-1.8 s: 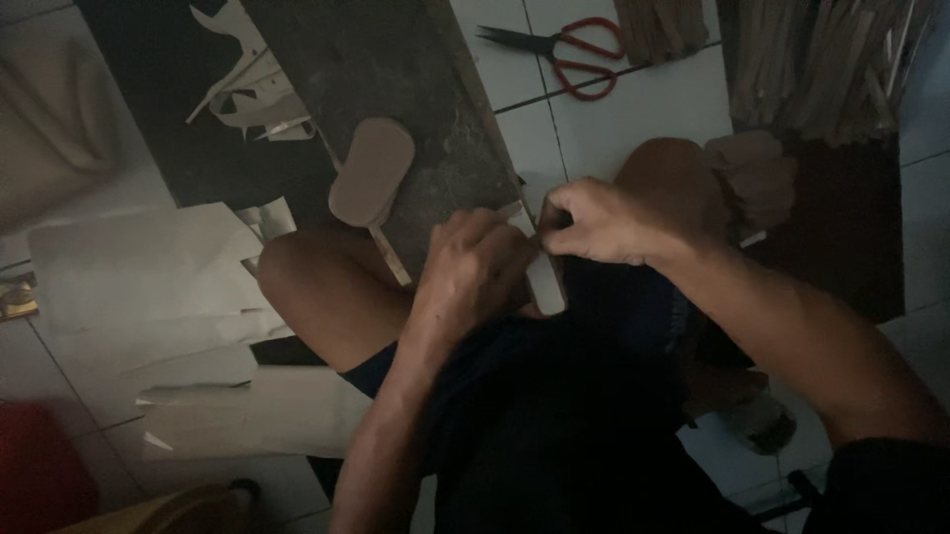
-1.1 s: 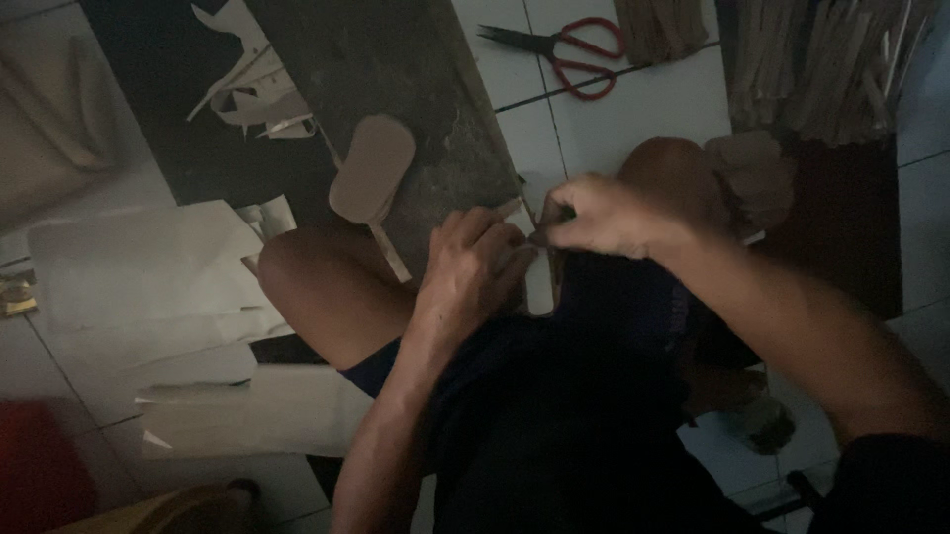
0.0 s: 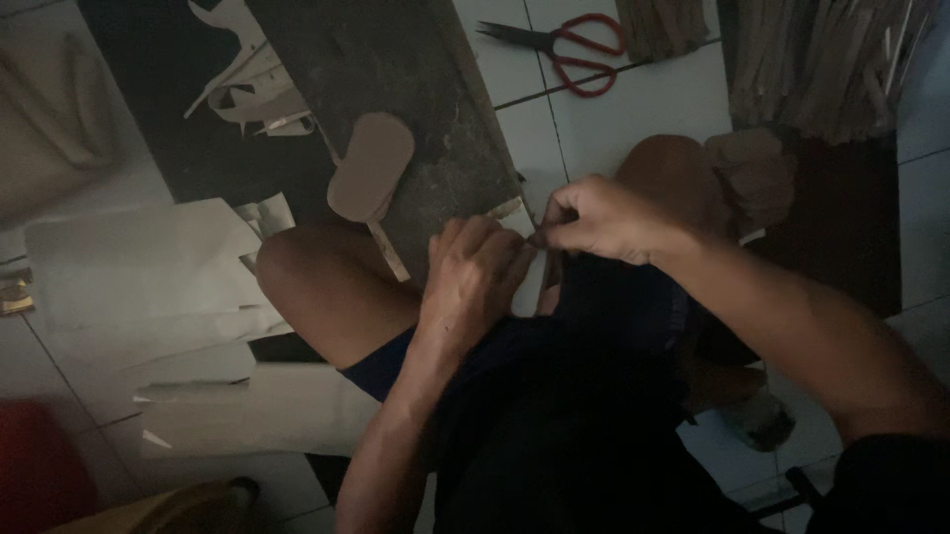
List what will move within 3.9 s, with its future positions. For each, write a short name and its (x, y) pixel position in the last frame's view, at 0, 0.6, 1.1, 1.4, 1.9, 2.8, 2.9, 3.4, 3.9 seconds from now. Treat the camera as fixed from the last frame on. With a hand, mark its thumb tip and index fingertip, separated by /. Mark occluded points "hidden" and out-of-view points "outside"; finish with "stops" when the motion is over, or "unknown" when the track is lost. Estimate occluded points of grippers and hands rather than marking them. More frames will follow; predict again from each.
small white and tan oval insole: (528, 279) (525, 277) (526, 278) (526, 276) (529, 275) (533, 272) (534, 270) (527, 258) (519, 247)
left hand: (523, 255)/(518, 243) (521, 258)/(522, 244) (523, 261)/(526, 245) (525, 260)/(527, 246) (526, 264)/(529, 251) (517, 277)/(530, 256) (522, 275)/(527, 257) (523, 262)/(500, 244) (512, 273)/(517, 248)
right hand: (540, 242)/(549, 240) (551, 244)/(557, 241) (556, 244)/(561, 239) (542, 240)/(548, 239) (546, 245)/(556, 243) (550, 244)/(561, 235) (553, 228)/(562, 226) (550, 235)/(547, 200) (640, 175)/(657, 146)

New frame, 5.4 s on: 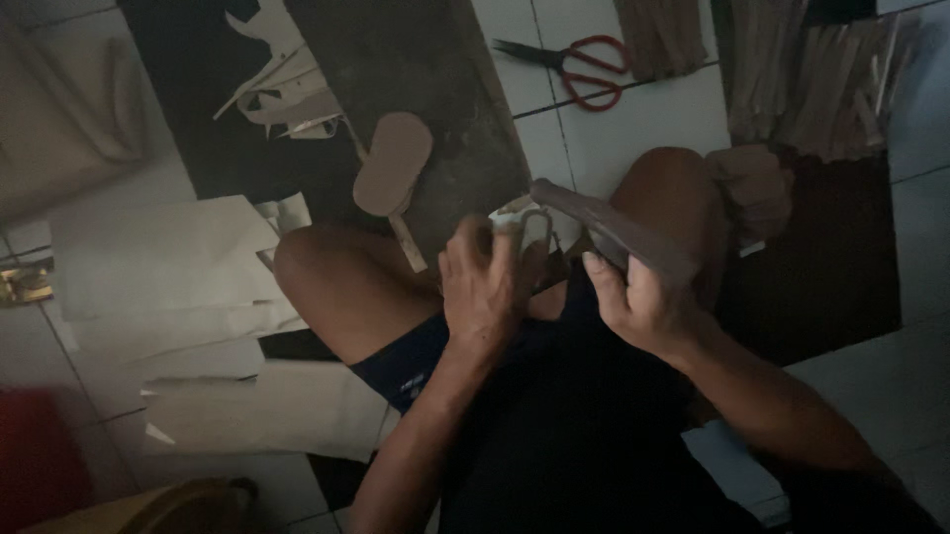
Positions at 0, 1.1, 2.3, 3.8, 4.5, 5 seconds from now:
small white and tan oval insole: (531, 243) (524, 247) (619, 297) hidden hidden hidden
dark metal cobbler's hammer: (616, 237) (582, 232) hidden hidden hidden hidden
left hand: (517, 270)/(507, 236) (524, 269)/(524, 246) (579, 275)/(585, 303) (504, 265)/(516, 234) (495, 257)/(505, 228) (491, 276)/(514, 245)
right hand: (583, 257)/(583, 232) (572, 260)/(582, 235) (644, 347)/(652, 313) (564, 254)/(549, 218) (540, 238)/(525, 220) (548, 253)/(538, 242)

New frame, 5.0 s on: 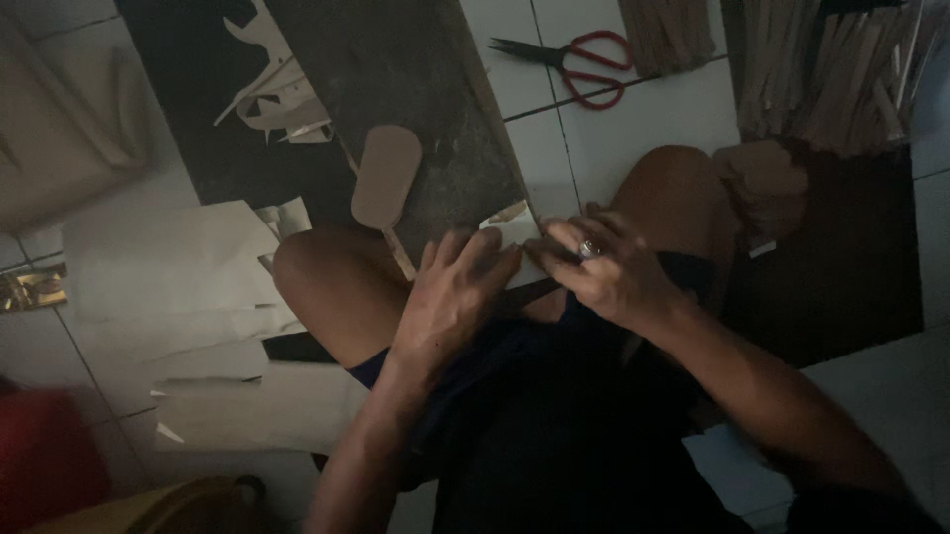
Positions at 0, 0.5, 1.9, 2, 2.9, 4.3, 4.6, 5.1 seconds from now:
small white and tan oval insole: (522, 263) (555, 242) (549, 270) (549, 270) (555, 269) (560, 274) stops
left hand: (494, 284)/(518, 252) (529, 271)/(544, 242) (525, 261)/(527, 252) stops
right hand: (553, 261)/(542, 249) (547, 226)/(543, 223) (548, 252)/(552, 247) (550, 254)/(556, 247) (549, 251)/(553, 245) (544, 248)/(547, 248) (548, 255)/(551, 251) (552, 253)/(555, 248)

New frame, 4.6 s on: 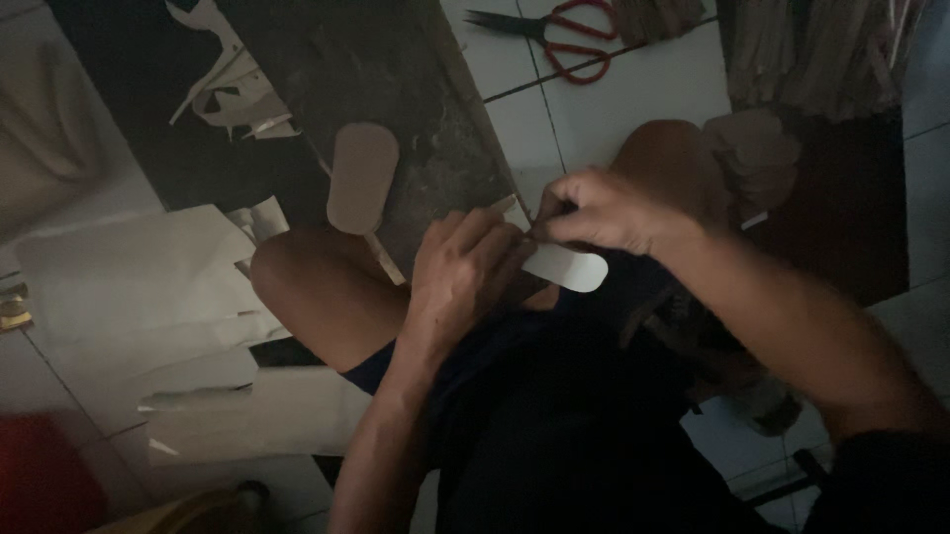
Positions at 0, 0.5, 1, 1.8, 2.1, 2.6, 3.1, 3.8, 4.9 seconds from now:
small white and tan oval insole: (555, 263) (552, 265) (547, 267) (543, 270) (544, 270) (540, 275) (541, 276) (535, 276) (521, 281)

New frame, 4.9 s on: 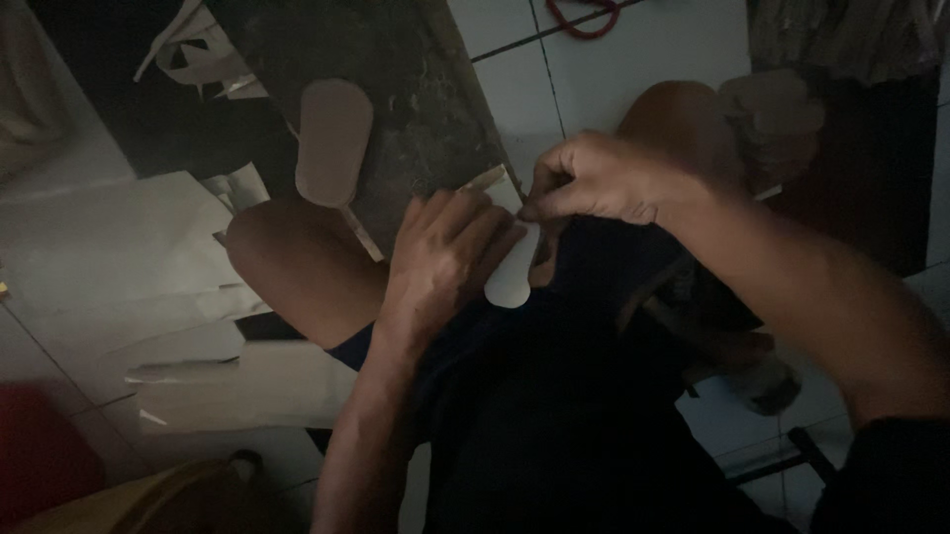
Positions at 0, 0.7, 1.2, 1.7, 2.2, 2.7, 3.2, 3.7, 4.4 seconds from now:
small white and tan oval insole: (514, 264) (507, 270) (497, 261) (498, 264) (501, 263) (503, 258) (504, 256) (507, 251) (516, 242)
left hand: (514, 233)/(503, 220) (513, 237)/(503, 218) (504, 226)/(497, 208) (504, 235)/(498, 215) (504, 239)/(501, 219) (504, 240)/(499, 220) (500, 245)/(501, 225) (493, 251)/(506, 229) (499, 237)/(502, 217)
right hand: (528, 217)/(536, 216) (529, 220)/(537, 213) (524, 204)/(533, 209) (539, 217)/(543, 213) (532, 219)/(541, 215) (524, 216)/(543, 216) (527, 218)/(543, 213) (525, 219)/(543, 209) (517, 186)/(524, 195)

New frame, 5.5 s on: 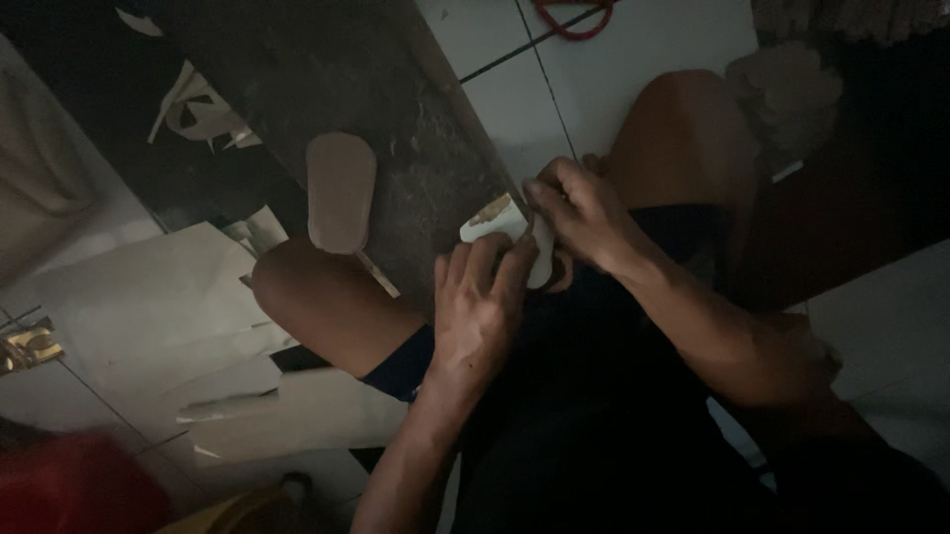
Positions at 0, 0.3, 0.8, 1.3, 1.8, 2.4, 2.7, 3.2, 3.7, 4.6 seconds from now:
dark metal cobbler's hammer: hidden hidden hidden (695, 261) (594, 271) (584, 255) (585, 258) (608, 255) (697, 266) hidden
left hand: (516, 267)/(529, 240) (512, 273)/(526, 243) (512, 290)/(515, 253) (530, 297)/(534, 270) (531, 296)/(533, 270) (537, 283)/(526, 288) (538, 284)/(529, 282) (538, 286)/(530, 282) (514, 306)/(531, 260) (533, 271)/(522, 229)
right hand: (534, 188)/(540, 203) (525, 178)/(532, 191) (677, 279)/(703, 247) (661, 282)/(670, 273) (577, 275)/(571, 228) (588, 254)/(591, 221) (584, 263)/(585, 225) (588, 253)/(593, 208) (683, 269)/(697, 235) (595, 232)/(565, 209)

